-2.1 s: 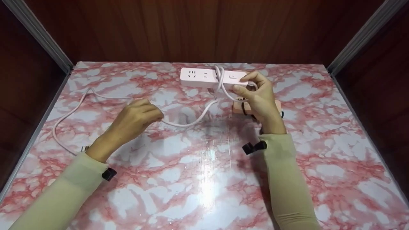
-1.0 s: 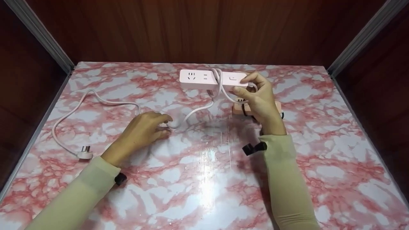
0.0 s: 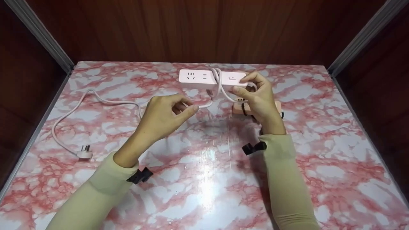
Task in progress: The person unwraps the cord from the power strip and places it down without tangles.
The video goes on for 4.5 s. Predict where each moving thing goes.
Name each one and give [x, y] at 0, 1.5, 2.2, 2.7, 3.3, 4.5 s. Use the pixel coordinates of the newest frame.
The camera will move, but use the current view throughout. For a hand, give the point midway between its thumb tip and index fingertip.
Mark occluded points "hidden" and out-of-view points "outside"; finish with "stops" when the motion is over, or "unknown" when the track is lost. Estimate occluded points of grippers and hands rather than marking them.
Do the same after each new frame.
pink power strip with pink cord: [213, 79] [217, 75] [215, 79] [211, 88] [211, 89] [215, 81]
left hand: [199, 106] [205, 111] [193, 109] [183, 93] [178, 73] [170, 88]

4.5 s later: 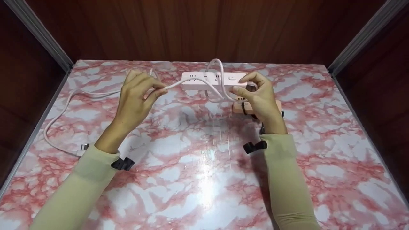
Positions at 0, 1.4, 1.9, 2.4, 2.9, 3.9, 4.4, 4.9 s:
left hand: [169, 87] [153, 126] [147, 135] [151, 137] [169, 124] [199, 123] stops

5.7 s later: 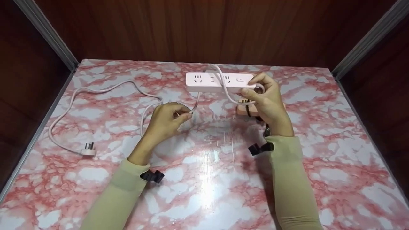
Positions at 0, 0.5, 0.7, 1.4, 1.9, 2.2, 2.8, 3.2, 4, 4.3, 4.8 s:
pink power strip with pink cord: [220, 82] [219, 84] [218, 86] [218, 86] [216, 85] [213, 84] [194, 84] [179, 88] [165, 86] [165, 88] [161, 89]
left hand: [195, 113] [185, 102] [181, 98] [171, 88] [164, 90] [147, 93] [125, 120] [131, 139] [148, 149] stops
right hand: [249, 86] [248, 88] [247, 89] [246, 89] [244, 88] [239, 87] [216, 86] [197, 86] [185, 90] [187, 88] [183, 89]

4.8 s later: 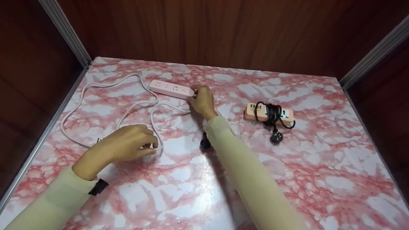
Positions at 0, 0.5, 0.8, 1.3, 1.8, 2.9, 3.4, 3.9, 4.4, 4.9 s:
left hand: [158, 149] [158, 147] [160, 145] [165, 132] [186, 129] [232, 123] [231, 123] [231, 124] [244, 131] [274, 135]
right hand: [193, 91] [193, 89] [193, 87] [218, 79] [278, 82] [297, 108] [290, 114] [286, 116] stops

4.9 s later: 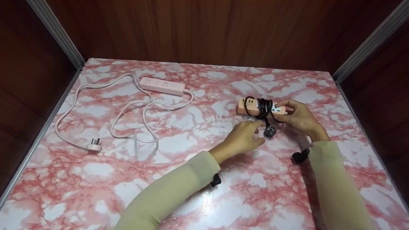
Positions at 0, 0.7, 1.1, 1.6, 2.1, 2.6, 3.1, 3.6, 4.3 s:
orange power strip with black cord: [261, 107] [262, 108] [261, 107] [260, 97] [255, 89] [250, 87] [252, 89] stops
left hand: [268, 130] [276, 132] [271, 130] [257, 124] [244, 120] [234, 116] [232, 115] [229, 114] [224, 112]
right hand: [279, 110] [279, 109] [278, 106] [278, 99] [273, 93] stops

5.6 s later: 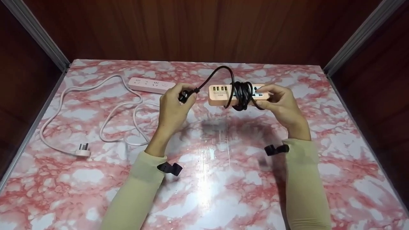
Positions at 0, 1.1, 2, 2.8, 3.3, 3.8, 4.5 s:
left hand: [199, 90] [200, 92] [195, 107] [193, 126] [186, 131] [183, 131] [218, 124]

